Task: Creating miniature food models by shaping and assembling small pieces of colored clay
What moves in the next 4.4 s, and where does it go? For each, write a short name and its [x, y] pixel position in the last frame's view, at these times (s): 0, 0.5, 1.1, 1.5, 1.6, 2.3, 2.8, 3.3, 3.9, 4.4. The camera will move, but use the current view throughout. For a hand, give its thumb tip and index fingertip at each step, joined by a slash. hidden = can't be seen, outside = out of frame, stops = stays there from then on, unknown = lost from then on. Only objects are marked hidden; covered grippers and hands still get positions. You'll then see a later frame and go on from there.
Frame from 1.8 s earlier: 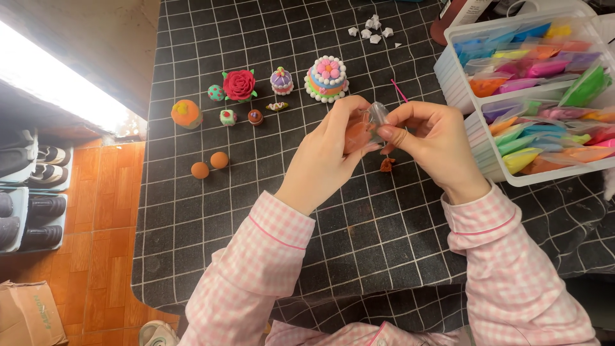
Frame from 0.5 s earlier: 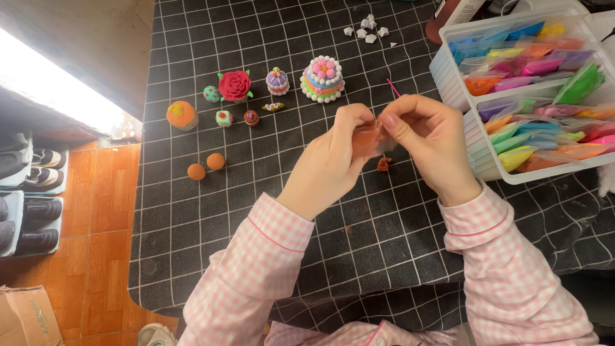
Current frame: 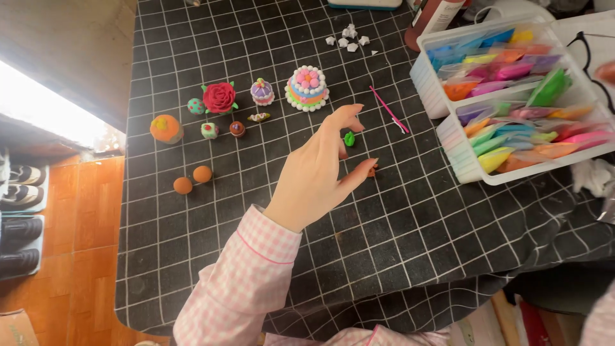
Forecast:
bag of green clay: [550, 88] [550, 88] [562, 91] [572, 91] stops
bag of red clay: [571, 130] [571, 130] [571, 130] [571, 130] [571, 130] [571, 130] [575, 128] [514, 99] [384, 126] [365, 138]
left hand: [370, 159]/[357, 113] [359, 160]/[360, 117] [353, 159]/[364, 123] [351, 152]/[361, 120] [349, 149]/[358, 118] [343, 142]/[352, 115] [347, 144]/[355, 116] [303, 101]/[299, 100] [393, 158]/[367, 173] [370, 154]/[369, 172]

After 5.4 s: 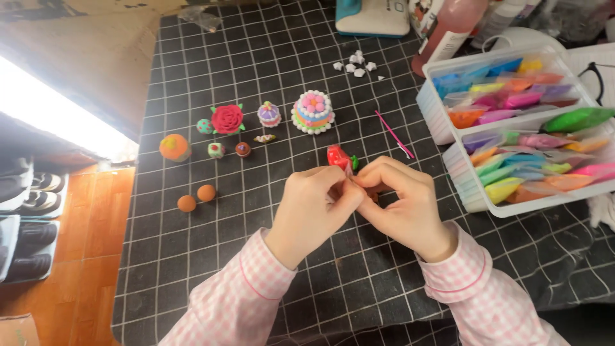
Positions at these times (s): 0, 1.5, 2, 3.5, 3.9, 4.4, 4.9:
bag of red clay: [339, 160] [353, 170] [353, 179] [352, 173] [355, 175] [339, 174] [339, 174]
left hand: [347, 182]/[342, 200] [352, 177]/[356, 160] [338, 178]/[350, 173] [347, 174]/[349, 171] [351, 175]/[352, 173] [349, 188]/[347, 166] [358, 180]/[354, 163]
right hand: [347, 184]/[357, 192] [357, 174]/[363, 165] [355, 180]/[357, 171] [361, 175]/[360, 164] [369, 178]/[367, 168] [363, 174]/[359, 157] [363, 184]/[363, 171]

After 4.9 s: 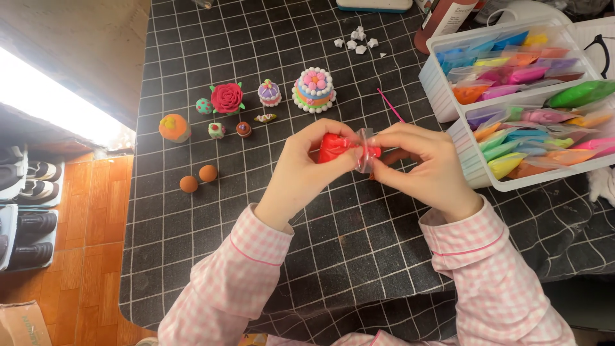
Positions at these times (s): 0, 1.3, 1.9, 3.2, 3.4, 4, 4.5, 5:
bag of red clay: [341, 149] [334, 148] [322, 123] [351, 140] [357, 144] [518, 92] [554, 99] [552, 99]
red clay piece: [374, 152] [423, 130] [378, 142] hidden hidden [377, 146] [377, 146] [371, 145]
left hand: [362, 154]/[357, 138] [359, 152]/[354, 137] [322, 115]/[317, 103] [374, 148]/[359, 125] [381, 155]/[365, 130] [352, 136]/[345, 116] [331, 135]/[335, 121] [311, 130]/[321, 113]
right hand: [366, 159]/[366, 145] [411, 129]/[415, 134] [377, 146]/[375, 124] [377, 128]/[377, 130] [382, 127]/[381, 134] [563, 69]/[571, 71] [592, 93]/[583, 84] [379, 151]/[376, 131]

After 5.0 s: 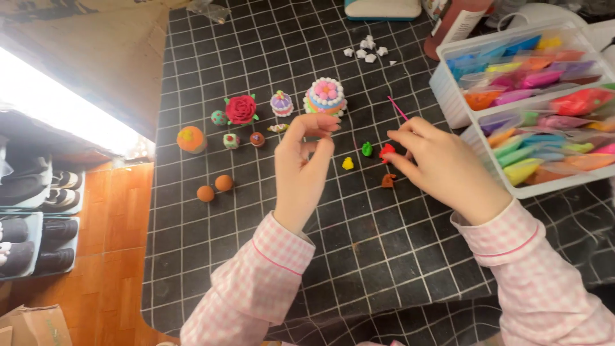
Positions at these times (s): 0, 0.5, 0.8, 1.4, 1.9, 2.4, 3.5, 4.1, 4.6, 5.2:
red clay piece: [386, 152] [376, 127] [364, 144] [362, 154] [362, 152] [369, 149] [398, 156] stops
left hand: [327, 139]/[337, 122] [351, 142]/[354, 120] [367, 154]/[363, 131] [363, 155]/[366, 136] [369, 157]/[369, 137] [355, 142]/[360, 168] [364, 153]/[357, 153] [354, 163]/[348, 156] [351, 156]/[351, 153] [341, 165]/[349, 142]
right hand: [394, 157]/[390, 138] [379, 128]/[382, 114] [371, 134]/[373, 132] [360, 159]/[360, 155] [368, 140]/[364, 160] [362, 153]/[361, 140] [368, 159]/[362, 143] [370, 159]/[367, 143] [368, 161]/[363, 148] [365, 153]/[370, 141]

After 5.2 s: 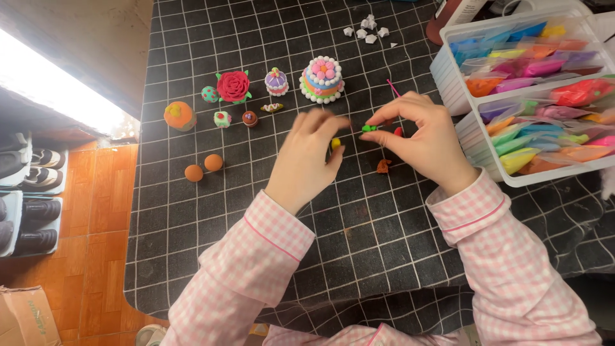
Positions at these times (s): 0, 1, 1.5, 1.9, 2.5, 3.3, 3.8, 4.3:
green clay piece: [369, 128] hidden hidden hidden hidden [379, 138] [374, 137] [375, 132]
left hand: [338, 147]/[347, 123] [292, 112]/[347, 62] [256, 117]/[319, 49] [324, 118]/[394, 83] [313, 158]/[309, 70] [295, 117]/[328, 106] [231, 148]/[225, 136] [224, 159]/[213, 142]
right hand: [364, 135]/[369, 122] [339, 129]/[334, 38] [300, 191]/[307, 68] [338, 96]/outside [333, 135]/[344, 34] [359, 143]/[367, 131] [375, 128]/[368, 138] [369, 138]/[365, 130]

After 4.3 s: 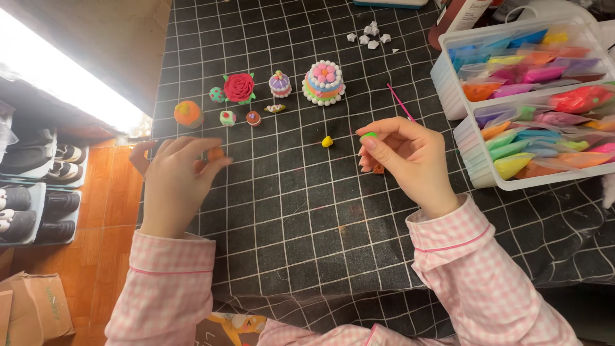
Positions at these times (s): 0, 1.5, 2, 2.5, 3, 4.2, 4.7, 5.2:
green clay piece: [370, 136] [363, 143] [365, 145] [364, 147] [362, 149] stops
orange-brown clay bun: [215, 154] [285, 140] [278, 138] [266, 142] [261, 152] stops
orange-brown clay bun: [198, 169] [198, 169] [198, 169] [198, 169] hidden [269, 143] [273, 145] [260, 147]
left hand: [228, 158]/[218, 142] [304, 137]/[300, 133] [296, 132]/[292, 129] [283, 142]/[269, 131] [249, 143]/[231, 135] [273, 145]/[277, 130] [286, 142]/[287, 133] [278, 141]/[274, 133]
right hand: [363, 141]/[360, 134] [357, 150]/[355, 138] [357, 150]/[355, 140] [356, 152]/[354, 142] [354, 156]/[350, 145] stops

